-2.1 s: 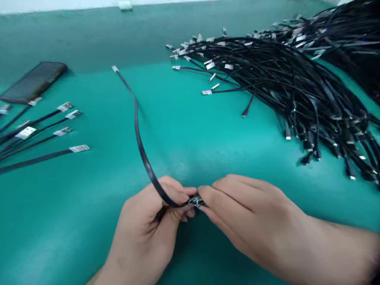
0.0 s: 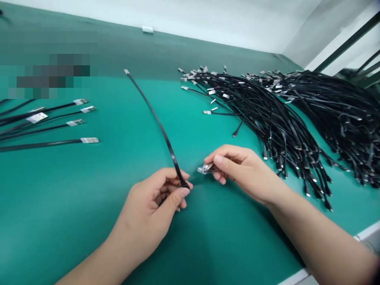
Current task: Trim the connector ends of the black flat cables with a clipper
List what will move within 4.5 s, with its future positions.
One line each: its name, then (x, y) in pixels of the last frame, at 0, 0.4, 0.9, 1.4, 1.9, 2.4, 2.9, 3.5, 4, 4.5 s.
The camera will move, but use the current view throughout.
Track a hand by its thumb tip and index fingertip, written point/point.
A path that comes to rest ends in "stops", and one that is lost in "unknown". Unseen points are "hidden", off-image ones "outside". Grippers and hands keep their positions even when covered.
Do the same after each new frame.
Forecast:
black flat USB cable: (160, 127) (159, 127) (158, 126) (160, 128) (157, 130) (157, 128) (158, 130) (159, 132) (166, 129) (171, 129)
small metal clipper: (206, 169) (197, 176) (197, 179) (197, 181) (194, 182) (194, 179) (192, 181) (192, 182) (202, 176) (198, 188)
left hand: (184, 186)/(189, 182) (184, 186)/(188, 182) (181, 185)/(186, 182) (182, 185)/(187, 181) (182, 184)/(179, 176) (182, 185)/(182, 175) (182, 187)/(181, 177) (184, 187)/(182, 178) (181, 188)/(191, 175) (180, 193)/(198, 177)
right hand: (210, 157)/(206, 164) (204, 181)/(198, 168) (206, 188)/(197, 175) (203, 191)/(198, 177) (199, 189)/(194, 184) (190, 184)/(190, 185) (192, 182)/(190, 186) (189, 187)/(192, 191) (206, 183)/(205, 180) (206, 193)/(201, 190)

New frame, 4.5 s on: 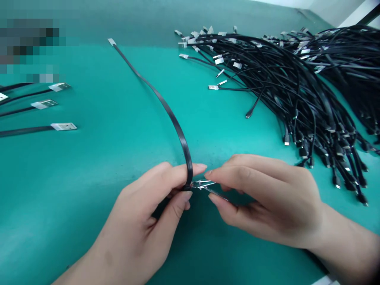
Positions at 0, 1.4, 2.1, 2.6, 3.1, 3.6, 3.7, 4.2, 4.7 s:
black flat USB cable: (166, 107) (171, 106) (171, 106) (172, 105) (172, 106) (173, 107) (173, 107) (173, 108) (179, 109)
small metal clipper: (204, 186) (204, 188) (204, 189) (205, 189) (204, 189) (204, 189) (204, 189) (204, 190) (202, 200)
left hand: (182, 192)/(205, 172) (183, 191)/(210, 176) (185, 193)/(211, 180) (184, 193)/(210, 180) (185, 191)/(211, 178) (184, 193)/(210, 178) (184, 194)/(210, 179) (184, 192)/(212, 181) (185, 194)/(211, 183)
right hand: (216, 194)/(209, 190) (213, 197)/(220, 200) (212, 197)/(217, 194) (213, 197)/(220, 198) (214, 198)/(219, 198) (214, 197)/(219, 196) (214, 198)/(220, 197) (215, 196)/(223, 202) (213, 204)/(227, 221)

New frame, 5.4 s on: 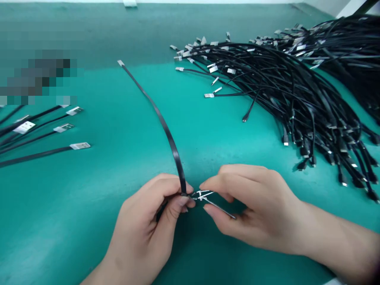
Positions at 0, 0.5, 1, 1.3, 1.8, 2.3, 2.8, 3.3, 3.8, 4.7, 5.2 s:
black flat USB cable: (164, 125) (170, 123) (166, 127) (165, 128) (160, 130) (154, 133) (154, 132) (156, 133) (156, 134) (158, 133) (160, 132)
small metal clipper: (206, 198) (207, 201) (206, 200) (204, 202) (202, 201) (199, 202) (195, 201) (196, 200) (198, 199) (197, 199) (201, 193)
left hand: (179, 194)/(194, 194) (183, 197)/(193, 186) (182, 196)/(188, 192) (182, 196)/(191, 193) (179, 198)/(190, 196) (177, 199)/(188, 196) (177, 200)/(187, 201) (177, 200)/(187, 202) (176, 200)/(188, 198) (178, 200)/(190, 206) (178, 202)/(191, 206)
right hand: (208, 204)/(204, 198) (212, 198)/(214, 207) (212, 197)/(219, 213) (210, 198)/(215, 212) (207, 201)/(205, 210) (206, 205)/(205, 211) (204, 208)/(207, 218) (210, 207)/(221, 230) (216, 202)/(211, 223) (218, 208)/(198, 215) (217, 205)/(208, 219)

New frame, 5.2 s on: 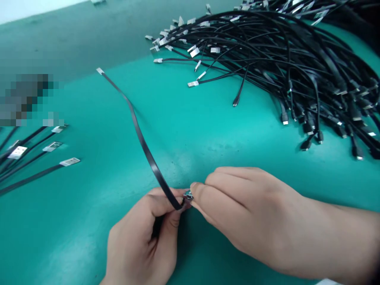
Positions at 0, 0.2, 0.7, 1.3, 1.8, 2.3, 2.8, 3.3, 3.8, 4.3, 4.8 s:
black flat USB cable: (140, 136) (137, 136) (141, 124) (133, 117) (131, 114) (132, 116) (133, 116) (132, 118) (132, 122) (144, 113) (128, 138)
small metal clipper: (189, 196) (196, 191) (191, 204) (194, 197) (192, 200) (195, 200) (194, 202) (194, 203) (195, 187) (206, 173) (193, 187)
left hand: (171, 205)/(183, 209) (174, 206)/(180, 203) (177, 197)/(177, 191) (174, 192)/(169, 189) (176, 194)/(169, 191) (173, 192)/(168, 190) (173, 194)/(168, 192) (173, 193)/(167, 191) (178, 198)/(167, 192) (183, 201)/(169, 197) (185, 199)/(168, 204)
right hand: (203, 208)/(201, 220) (202, 194)/(206, 206) (198, 211)/(178, 199) (201, 200)/(186, 195) (199, 203)/(183, 198) (198, 205)/(178, 198) (199, 205)/(179, 200) (199, 205)/(178, 200) (197, 192)/(187, 188) (195, 158)/(204, 187) (198, 201)/(188, 192)

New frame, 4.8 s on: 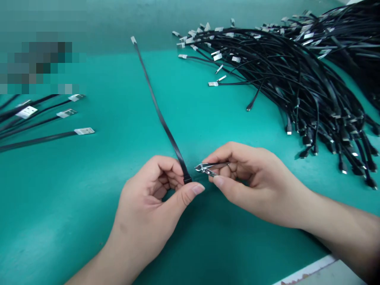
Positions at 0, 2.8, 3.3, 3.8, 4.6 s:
small metal clipper: (208, 169) (198, 171) (200, 171) (203, 172) (236, 136)
black flat USB cable: hidden hidden hidden outside (125, 107)
right hand: (212, 182)/(204, 174) (193, 174)/(185, 176) (198, 177)/(189, 175) (198, 180)/(191, 177) (235, 123)/(226, 144)

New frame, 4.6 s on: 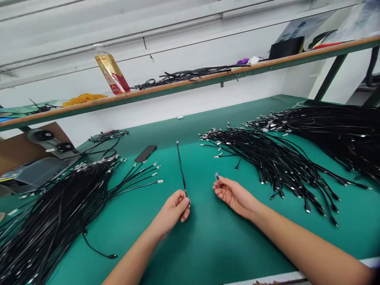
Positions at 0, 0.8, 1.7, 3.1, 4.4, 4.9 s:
small metal clipper: (218, 180) (211, 187) (207, 196) (207, 196) hidden (207, 193)
black flat USB cable: (182, 171) (192, 162) (191, 167) (191, 168) hidden hidden
left hand: (191, 196)/(192, 206) (198, 198)/(199, 191) (201, 200)/(200, 193) (201, 200)/(200, 193) (271, 141)/(260, 136) (131, 244)/(125, 253)
right hand: (216, 176)/(215, 184) (211, 186)/(206, 193) (208, 199)/(205, 200) (208, 197)/(206, 202) unknown

